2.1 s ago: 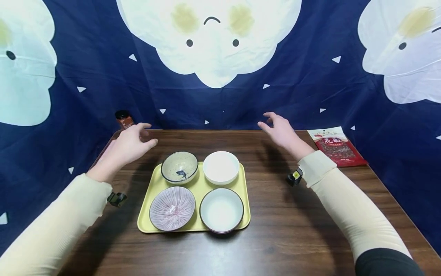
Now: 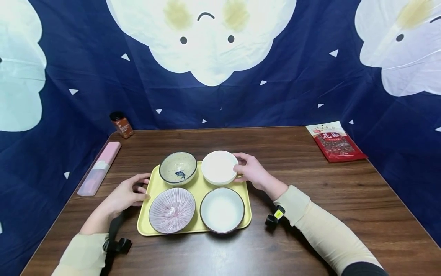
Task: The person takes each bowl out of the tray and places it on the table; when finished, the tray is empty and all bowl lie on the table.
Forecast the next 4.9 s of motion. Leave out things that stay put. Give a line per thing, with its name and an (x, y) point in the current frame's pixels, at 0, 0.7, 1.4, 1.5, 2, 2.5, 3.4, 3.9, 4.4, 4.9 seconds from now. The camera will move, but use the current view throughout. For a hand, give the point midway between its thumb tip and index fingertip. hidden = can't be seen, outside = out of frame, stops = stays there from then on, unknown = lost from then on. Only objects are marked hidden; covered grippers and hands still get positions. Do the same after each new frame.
plain white bowl: (220, 167) (235, 161) (266, 160) (269, 161) (277, 163) stops
right hand: (226, 163) (242, 157) (274, 158) (277, 159) (284, 161) (284, 160) (257, 137) (215, 144) (190, 155) (184, 161)

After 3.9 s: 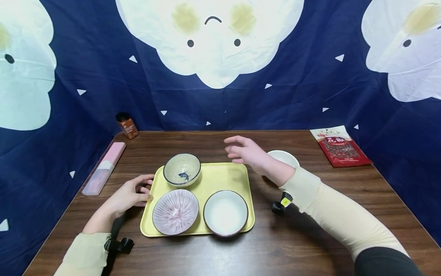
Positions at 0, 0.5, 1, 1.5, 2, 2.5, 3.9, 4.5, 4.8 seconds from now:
beige bowl with blue fish: (182, 170) (182, 170) (182, 171) (182, 170) (186, 162) (200, 153) (269, 144) (300, 140) (312, 142)
right hand: (220, 146) (194, 157) (188, 162) (189, 163) (194, 157) (208, 149) (278, 144) (310, 142) (322, 146)

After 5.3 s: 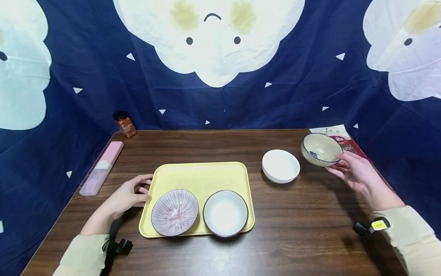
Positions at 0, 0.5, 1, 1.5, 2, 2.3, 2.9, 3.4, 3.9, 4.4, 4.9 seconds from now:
beige bowl with blue fish: (321, 150) (322, 159) (322, 164) stops
right hand: (331, 154) (331, 164) (330, 169) (330, 170) (341, 167) (343, 161) (297, 165) (257, 175) (235, 190) (229, 200) (231, 202)

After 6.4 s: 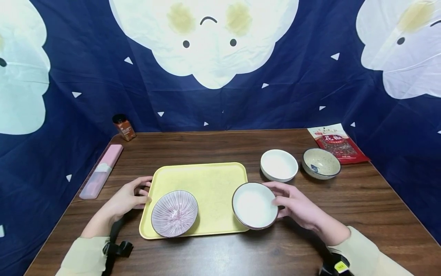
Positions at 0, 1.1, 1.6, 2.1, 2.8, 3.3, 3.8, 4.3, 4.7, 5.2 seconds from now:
white bowl with brown rim: (255, 205) (290, 206) (291, 207) (291, 207) (293, 213) stops
right hand: (260, 195) (295, 197) (296, 198) (295, 196) (290, 169) (243, 168) (205, 180) (185, 189) (178, 197) (180, 202)

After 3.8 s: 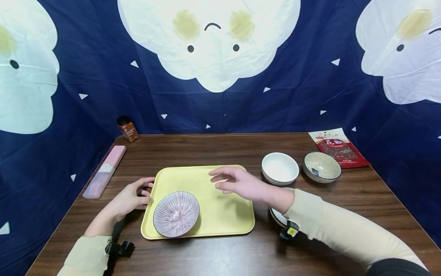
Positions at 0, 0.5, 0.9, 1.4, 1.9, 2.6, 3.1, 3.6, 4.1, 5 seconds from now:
purple striped bowl: (176, 215) (176, 215) (176, 215) (176, 214) (176, 212) (200, 193) (241, 177) (282, 175) (318, 184) hidden
right hand: (206, 181) (186, 190) (180, 197) (182, 202) (184, 200) (208, 180) (248, 168) (289, 168) (326, 177) unknown

